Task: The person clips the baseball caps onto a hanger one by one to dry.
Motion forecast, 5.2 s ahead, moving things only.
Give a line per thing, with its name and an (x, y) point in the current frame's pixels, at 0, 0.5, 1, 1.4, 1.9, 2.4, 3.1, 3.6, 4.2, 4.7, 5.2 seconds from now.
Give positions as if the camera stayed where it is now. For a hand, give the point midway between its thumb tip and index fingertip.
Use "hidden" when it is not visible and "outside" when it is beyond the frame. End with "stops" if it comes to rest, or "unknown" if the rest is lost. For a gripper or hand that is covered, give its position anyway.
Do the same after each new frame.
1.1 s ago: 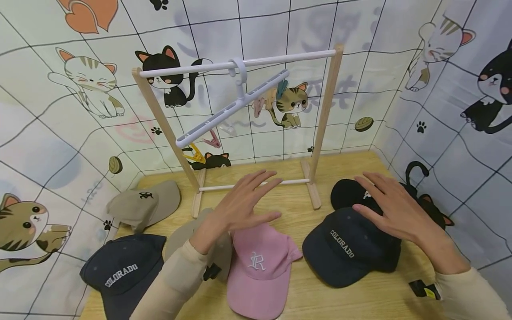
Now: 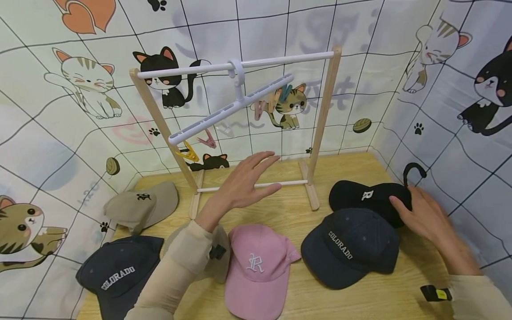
black cap with white letter logo: (372, 199) (373, 198) (372, 199) (371, 196) (368, 193) (367, 189) (349, 179) (340, 185) (328, 188) (330, 187) (336, 192)
left hand: (282, 172) (286, 162) (289, 157) (290, 153) (292, 143) (293, 132) (290, 127) (292, 125) (300, 109) (299, 106) (306, 105)
right hand: (405, 190) (412, 196) (410, 206) (412, 193) (402, 180) (396, 169) (386, 157) (377, 159) (369, 165) (365, 167) (364, 168)

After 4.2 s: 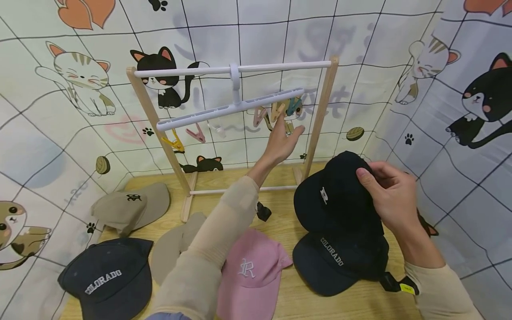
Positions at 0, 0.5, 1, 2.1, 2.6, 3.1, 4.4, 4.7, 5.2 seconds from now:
black cap with white letter logo: (336, 193) (336, 195) (335, 197) (327, 197) (320, 194) (313, 195) (306, 201) (305, 201) (305, 196)
left hand: (297, 115) (296, 111) (303, 111) (313, 113) (314, 117) (321, 122) (320, 133) (317, 134) (311, 134)
right hand: (363, 172) (359, 173) (358, 175) (345, 172) (333, 164) (322, 165) (313, 164) (313, 163) (309, 161)

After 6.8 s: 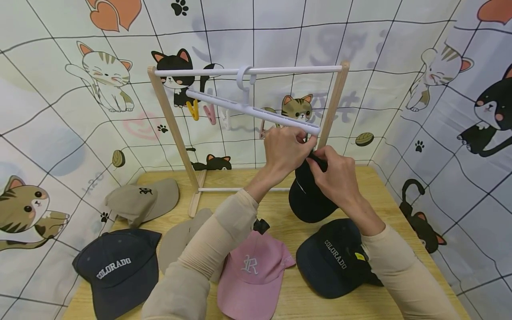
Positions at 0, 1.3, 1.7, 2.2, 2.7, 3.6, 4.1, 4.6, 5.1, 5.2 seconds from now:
black cap with white letter logo: (311, 189) (315, 187) (313, 185) (314, 183) (310, 181) (297, 181) stops
white hanger with colored clips: (248, 110) (249, 110) (249, 110) (250, 109) (250, 105) (242, 100) stops
left hand: (313, 140) (317, 143) (317, 141) (318, 139) (315, 142) (303, 146) (296, 151) (301, 162) (323, 178) (328, 180)
right hand: (315, 158) (315, 157) (316, 156) (317, 156) (316, 160) (319, 175) (324, 182) (333, 191) (351, 198) (355, 199)

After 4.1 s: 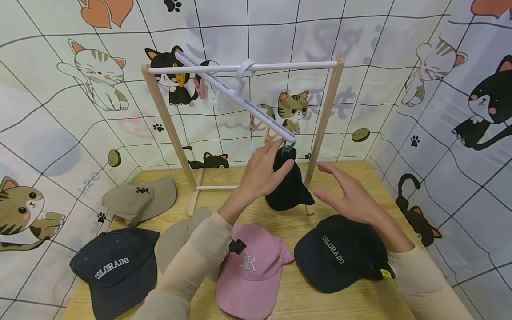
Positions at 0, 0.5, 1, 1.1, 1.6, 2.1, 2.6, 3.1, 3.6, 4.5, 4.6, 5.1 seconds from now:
navy Colorado cap: (340, 252) (340, 252) (340, 252) (340, 252) (340, 252) (340, 252) (340, 252) (346, 252) (344, 252) (329, 234) (325, 234) (294, 226)
left hand: (292, 148) (298, 159) (320, 174) (324, 177) (349, 195) (365, 212) (372, 221) (373, 222) (370, 225) (347, 218) (343, 215) (311, 201)
right hand: (321, 178) (329, 187) (348, 194) (351, 194) (368, 199) (380, 201) (388, 204) (391, 207) (390, 205) (372, 195) (366, 192) (339, 181)

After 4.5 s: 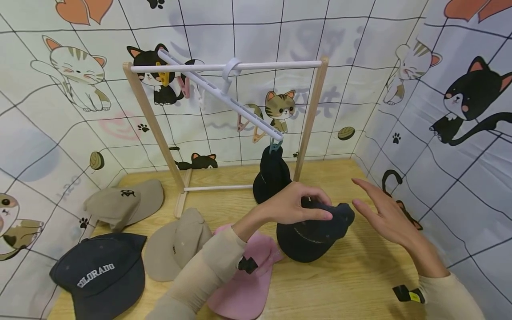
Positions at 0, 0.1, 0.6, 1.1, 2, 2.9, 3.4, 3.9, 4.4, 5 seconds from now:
navy Colorado cap: (314, 230) (310, 230) (283, 222) (250, 213) (217, 203) (220, 207) (220, 210) (220, 211) (222, 210) (230, 199)
white hanger with colored clips: (222, 96) (222, 96) (222, 96) (222, 96) (222, 96) (222, 98) (223, 99) (225, 103) (225, 106) (221, 109)
left hand: (333, 215) (330, 212) (298, 199) (255, 190) (209, 177) (213, 181) (213, 184) (215, 187) (219, 184) (230, 173)
right hand: (357, 191) (352, 189) (325, 179) (302, 173) (267, 158) (265, 135) (265, 126) (266, 119) stops

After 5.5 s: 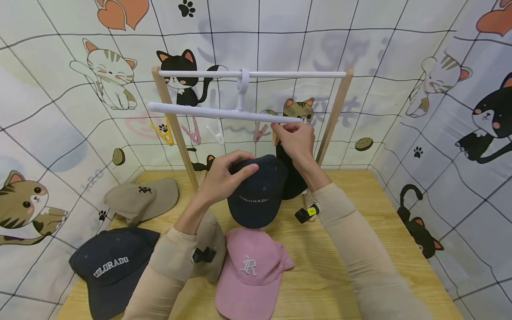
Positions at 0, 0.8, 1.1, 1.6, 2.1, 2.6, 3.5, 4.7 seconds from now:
navy Colorado cap: (257, 191) (266, 188) (270, 189) (271, 190) (270, 189) (271, 188) (273, 186) (275, 183)
left hand: (260, 165) (268, 160) (268, 159) (270, 158) (269, 156) (269, 155) (269, 149) (272, 147)
right hand: (279, 126) (276, 133) (275, 135) (273, 135) (275, 136) (276, 137) stops

